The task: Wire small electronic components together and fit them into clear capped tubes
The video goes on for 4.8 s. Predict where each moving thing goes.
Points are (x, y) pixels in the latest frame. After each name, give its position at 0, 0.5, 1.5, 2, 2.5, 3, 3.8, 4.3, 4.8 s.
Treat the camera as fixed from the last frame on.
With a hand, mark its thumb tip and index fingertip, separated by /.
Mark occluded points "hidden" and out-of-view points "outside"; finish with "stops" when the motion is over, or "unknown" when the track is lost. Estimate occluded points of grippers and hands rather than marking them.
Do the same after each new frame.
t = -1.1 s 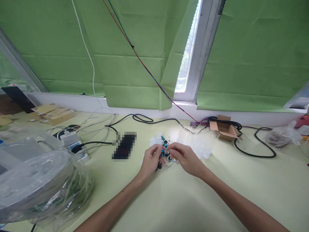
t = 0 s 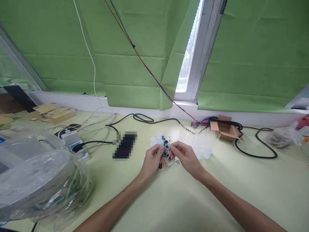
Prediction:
left hand: (166, 146)/(167, 153) (167, 147)/(169, 153) (169, 148)/(169, 154) (169, 148)/(169, 154) (168, 149)/(168, 154) (168, 148)/(169, 152) (171, 153)/(167, 154) (171, 152)/(169, 153) (171, 151)/(172, 149)
right hand: (171, 147)/(170, 152) (174, 145)/(171, 151) (177, 148)/(173, 150) (172, 149)/(172, 151) (171, 148)/(172, 152) (175, 145)/(176, 149) stops

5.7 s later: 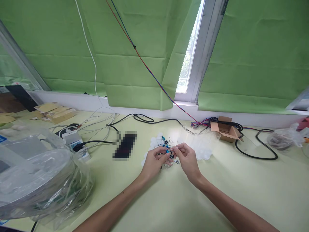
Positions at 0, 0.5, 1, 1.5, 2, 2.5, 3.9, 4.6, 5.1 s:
right hand: (173, 146)/(174, 150) (173, 147)/(174, 151) (173, 146)/(175, 153) (174, 146)/(176, 152) (174, 147)/(176, 152) (173, 146)/(177, 154) (175, 144)/(176, 152) (178, 143)/(173, 144) (179, 141)/(175, 149)

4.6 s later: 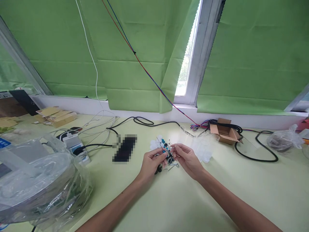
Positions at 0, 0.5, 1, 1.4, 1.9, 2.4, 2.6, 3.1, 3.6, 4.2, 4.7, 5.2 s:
left hand: (168, 152)/(169, 152) (170, 156)/(171, 155) (171, 158)/(172, 156) (170, 156)/(172, 155) (169, 156)/(171, 153) (170, 157)/(171, 155) (170, 155)/(171, 154) (171, 155)/(171, 154) (172, 159)/(173, 157) (171, 157)/(171, 155) stops
right hand: (177, 145)/(173, 147) (178, 144)/(174, 152) (179, 145)/(177, 151) (181, 148)/(178, 152) (179, 149)/(178, 156) (179, 149)/(178, 154) (180, 149)/(176, 149) (180, 150)/(178, 154) (180, 148)/(178, 151) (178, 151)/(179, 155) (177, 150)/(177, 154) (178, 151)/(173, 150)

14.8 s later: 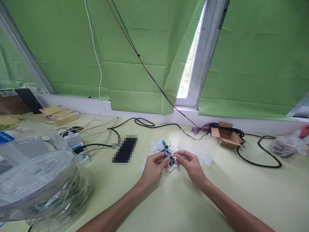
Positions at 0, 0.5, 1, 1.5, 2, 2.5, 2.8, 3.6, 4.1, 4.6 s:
small blue component with wire leads: (165, 157) (166, 157) (167, 158) (167, 158) (166, 156) (163, 152) (163, 153) (164, 152) (171, 156) (175, 161)
left hand: (172, 158)/(171, 158) (172, 158)/(172, 158) (172, 159)/(172, 159) (173, 159)/(173, 157) (172, 158)/(170, 153) (168, 153)/(166, 153) (169, 153)/(166, 153) (167, 151)/(168, 157) (173, 158)/(175, 161) (177, 163)/(181, 166)
right hand: (177, 154)/(175, 156) (176, 154)/(176, 161) (177, 154)/(178, 164) (176, 155)/(178, 164) (177, 154)/(177, 161) (177, 157)/(177, 163) (176, 162)/(174, 167) (170, 171)/(172, 177) (177, 156)/(173, 151) (178, 153)/(177, 160)

